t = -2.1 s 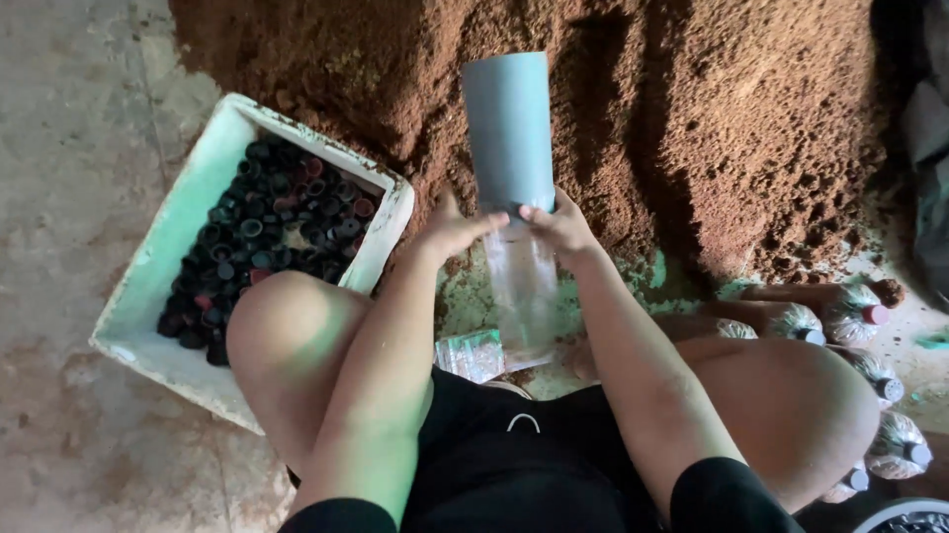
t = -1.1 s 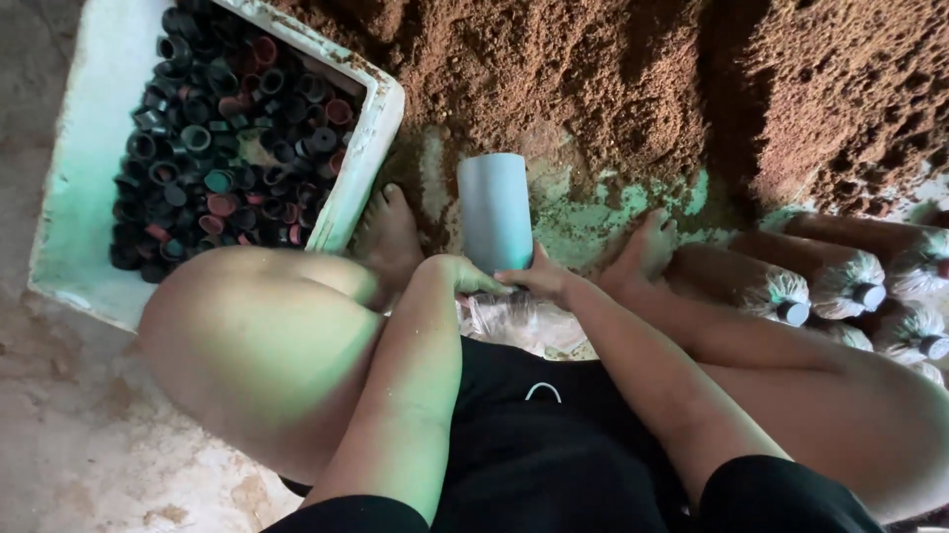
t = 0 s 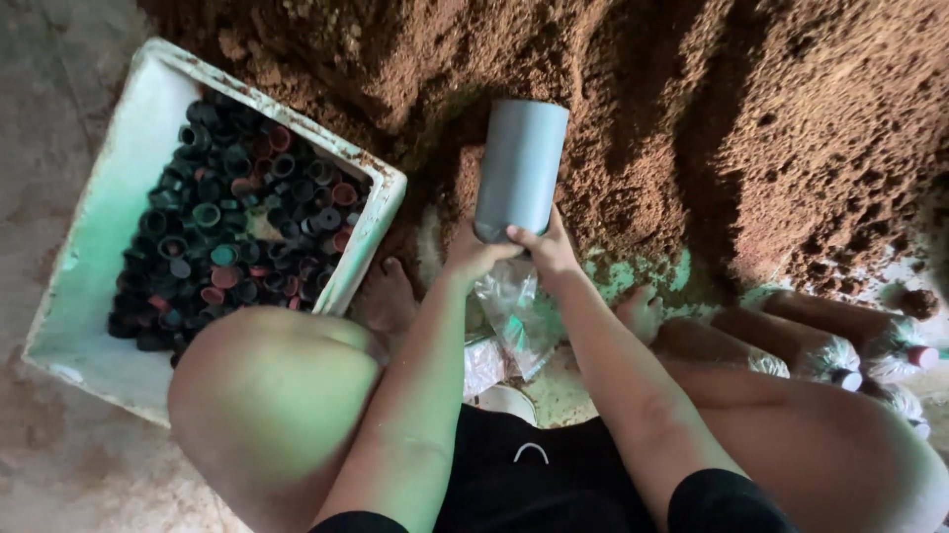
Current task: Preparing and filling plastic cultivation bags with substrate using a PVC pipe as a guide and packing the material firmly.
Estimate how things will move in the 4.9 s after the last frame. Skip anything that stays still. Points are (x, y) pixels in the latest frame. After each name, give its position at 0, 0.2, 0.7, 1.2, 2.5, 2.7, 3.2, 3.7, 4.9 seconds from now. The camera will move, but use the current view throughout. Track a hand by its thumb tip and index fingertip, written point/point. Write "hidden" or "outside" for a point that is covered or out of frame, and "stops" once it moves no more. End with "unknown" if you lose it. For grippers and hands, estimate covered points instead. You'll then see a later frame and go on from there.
gray PVC pipe: (520, 169) (538, 140) (608, 145) (728, 170) (575, 289) (573, 301) (603, 315) (629, 222) (656, 165)
clear plastic cultivation bag: (519, 308) (519, 284) (572, 286) (623, 312) (560, 376) (562, 386) (584, 405) (590, 345) (607, 304)
left hand: (535, 248)/(510, 227) (551, 222)/(519, 202) (601, 247)/(563, 193) (669, 310)/(640, 189) (598, 337)/(548, 337) (601, 357)/(552, 353) (619, 368)/(567, 370) (636, 285)/(588, 276) (669, 239)/(622, 211)
right hand: (501, 224)/(529, 195) (519, 196)/(542, 178) (563, 224)/(614, 170) (603, 276)/(741, 196) (575, 321)/(576, 337) (580, 340)/(583, 355) (609, 363)/(608, 367) (611, 261)/(623, 263) (633, 217)/(673, 182)

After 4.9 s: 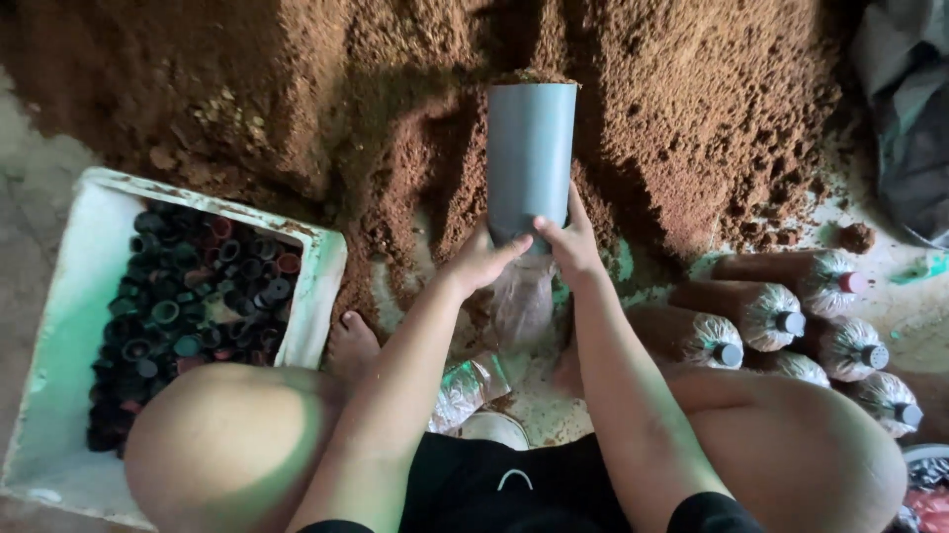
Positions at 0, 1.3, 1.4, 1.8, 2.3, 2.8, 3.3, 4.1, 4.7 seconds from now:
gray PVC pipe: (531, 163) (559, 195) (547, 201) (510, 281) (503, 245) (479, 218) (473, 194) (521, 201) (519, 222)
clear plastic cultivation bag: (523, 302) (527, 355) (521, 354) (521, 368) (507, 345) (486, 337) (482, 328) (512, 322) (490, 359)
left hand: (554, 229)/(517, 211) (571, 312)/(513, 236) (564, 295)/(524, 265) (508, 319)/(483, 341) (506, 276)/(482, 301) (470, 265)/(450, 271) (478, 251)/(457, 240) (544, 316)/(486, 219) (530, 351)/(481, 241)
right hand: (522, 216)/(558, 174) (535, 311)/(566, 218) (523, 307)/(555, 230) (520, 325)/(534, 324) (503, 282)/(520, 284) (467, 263)/(485, 249) (455, 251)/(477, 214) (607, 219)/(550, 194) (618, 260)/(542, 235)

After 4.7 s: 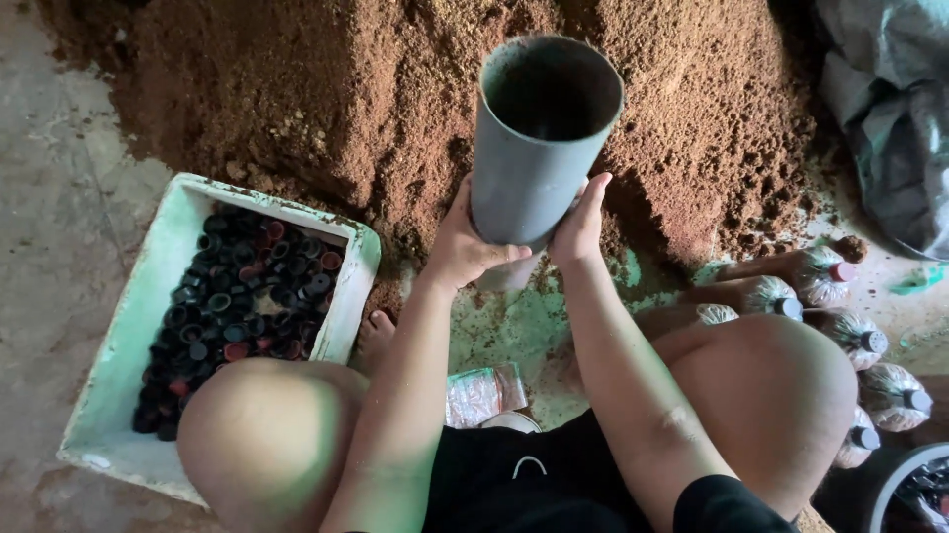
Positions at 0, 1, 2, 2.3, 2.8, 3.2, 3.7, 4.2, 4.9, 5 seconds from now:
gray PVC pipe: (537, 148) (493, 224) (461, 165) (453, 148) (450, 150) (497, 164) (558, 146) (573, 149) (499, 164) (499, 182)
clear plastic cultivation bag: (512, 274) (521, 310) (497, 280) (479, 257) (478, 268) (502, 282) hidden hidden (516, 300) (520, 310)
left hand: (547, 258)/(504, 170) (499, 248)/(487, 274) (482, 217)/(464, 234) (458, 187)/(450, 196) (493, 189)/(456, 193) (522, 237)/(467, 196) (546, 233)/(502, 151) (554, 239)/(509, 155) (529, 227)/(495, 225) (527, 231)/(502, 247)
right hand: (621, 177)/(557, 165) (516, 257)/(524, 265) (464, 211)/(476, 195) (460, 180)/(469, 160) (450, 199)/(466, 177) (545, 180)/(528, 173) (610, 160)/(571, 155) (622, 154)/(577, 143) (502, 239)/(518, 206) (502, 242)/(511, 232)

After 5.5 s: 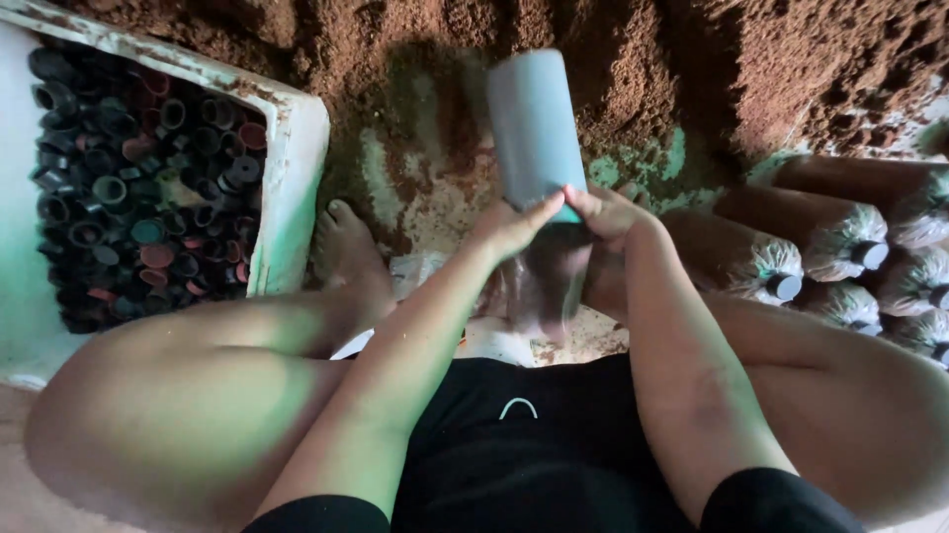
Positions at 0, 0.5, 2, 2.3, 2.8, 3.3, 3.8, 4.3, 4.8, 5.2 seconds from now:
gray PVC pipe: (535, 133) (510, 66) (635, 126) (648, 143) (621, 111) (564, 138) (568, 115) (559, 100) (589, 104) (675, 84)
clear plastic cultivation bag: (546, 281) (527, 230) hidden hidden (577, 271) (563, 298) (554, 277) (552, 267) (557, 259) (550, 245)
left hand: (575, 194)/(527, 213) (539, 125)/(489, 140) (614, 241)/(552, 138) (633, 259)/(572, 146) (627, 250)/(548, 144) (599, 204)/(536, 192) (606, 185)/(536, 165) (593, 170)/(528, 156) (616, 215)/(537, 135) (640, 252)/(575, 112)
right hand: (554, 188)/(557, 195) (531, 116)/(534, 125) (731, 129)/(672, 90) (741, 147)/(675, 112) (726, 122)/(635, 113) (561, 216)/(566, 190) (573, 179)/(570, 173) (609, 128)/(571, 153) (649, 123)/(607, 138) (788, 107)/(681, 96)

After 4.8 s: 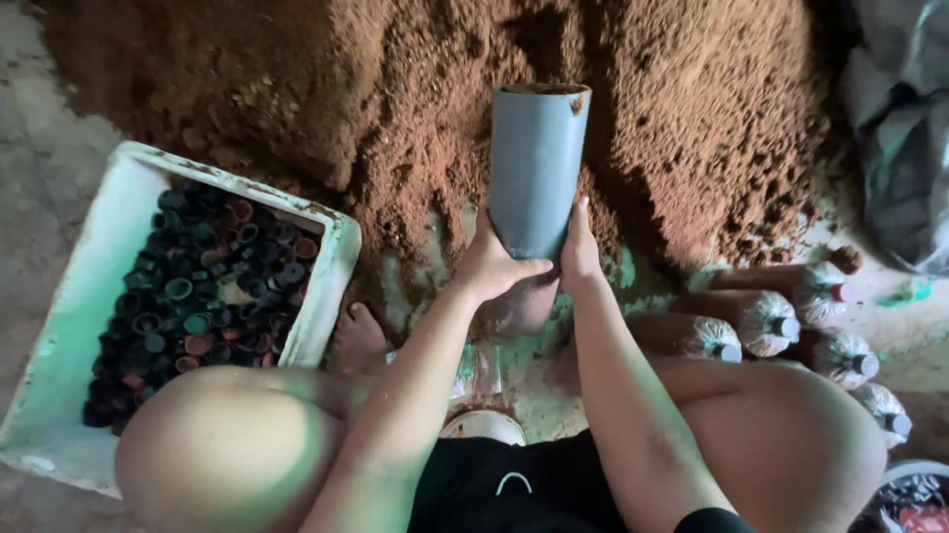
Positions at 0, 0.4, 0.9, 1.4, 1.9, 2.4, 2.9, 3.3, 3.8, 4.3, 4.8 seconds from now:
gray PVC pipe: (535, 173) (581, 146) (572, 128) (521, 152) (517, 143) (566, 102) (495, 168) (515, 138) (485, 161) (510, 136) (616, 110)
clear plastic cultivation bag: (520, 303) (512, 290) (499, 271) (486, 249) (481, 252) (477, 255) (472, 258) (482, 266) (473, 250) (481, 241) (479, 205)
left hand: (561, 256)/(495, 198) (573, 276)/(509, 170) (556, 280)/(486, 163) (513, 246)/(452, 172) (513, 241)/(462, 167) (549, 253)/(478, 149) (502, 252)/(448, 173) (509, 249)/(462, 167) (505, 253)/(442, 165) (500, 244)/(449, 164) (475, 218)/(455, 168)
right hand: (586, 187)/(559, 203) (664, 160)/(596, 160) (673, 171)/(592, 150) (584, 196)/(539, 170) (557, 179)/(525, 161) (612, 165)/(553, 145) (449, 256)/(531, 147) (452, 227)/(532, 143) (462, 242)/(532, 143) (451, 217)/(552, 115) (542, 168)/(660, 121)

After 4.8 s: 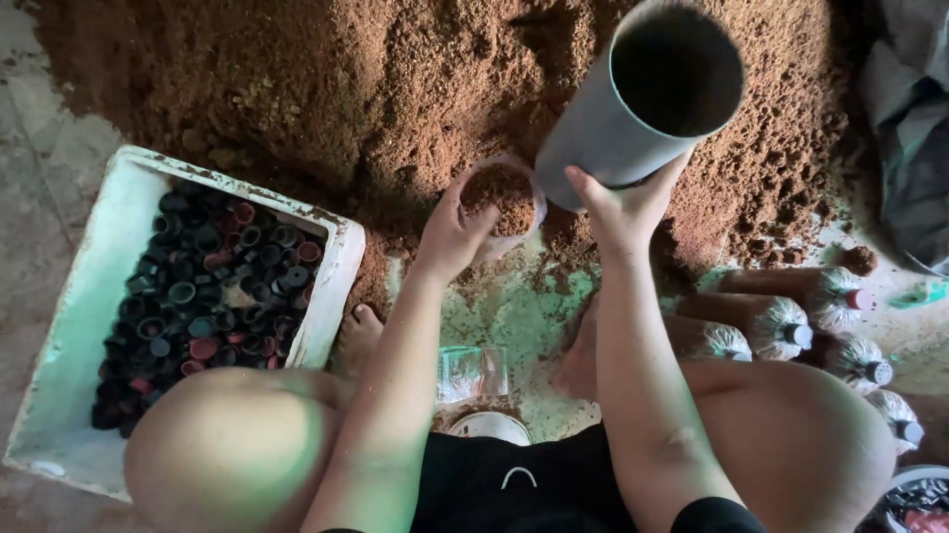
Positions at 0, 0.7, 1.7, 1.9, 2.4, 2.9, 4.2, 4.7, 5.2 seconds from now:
gray PVC pipe: (638, 107) (562, 245) (572, 245) (567, 236) (554, 268) stops
clear plastic cultivation bag: (498, 203) (499, 217) (504, 229) (502, 232) (503, 260) (486, 261) (463, 247) (459, 233) (451, 258)
left hand: (495, 214)/(472, 167) (467, 204)/(466, 200) (467, 217)/(468, 215) (464, 228)/(464, 225) (467, 265)/(461, 275) (438, 263)/(436, 266) (429, 224)/(434, 237) (398, 221)/(409, 246) (435, 239)/(394, 216)
right hand: (563, 165)/(682, 117) (535, 286)/(593, 247) (598, 251)/(597, 228) (602, 235)/(603, 212) (535, 265)/(570, 278) (528, 242)/(530, 259) (477, 274)/(485, 295) (510, 237)/(519, 258) (483, 248)/(517, 281)

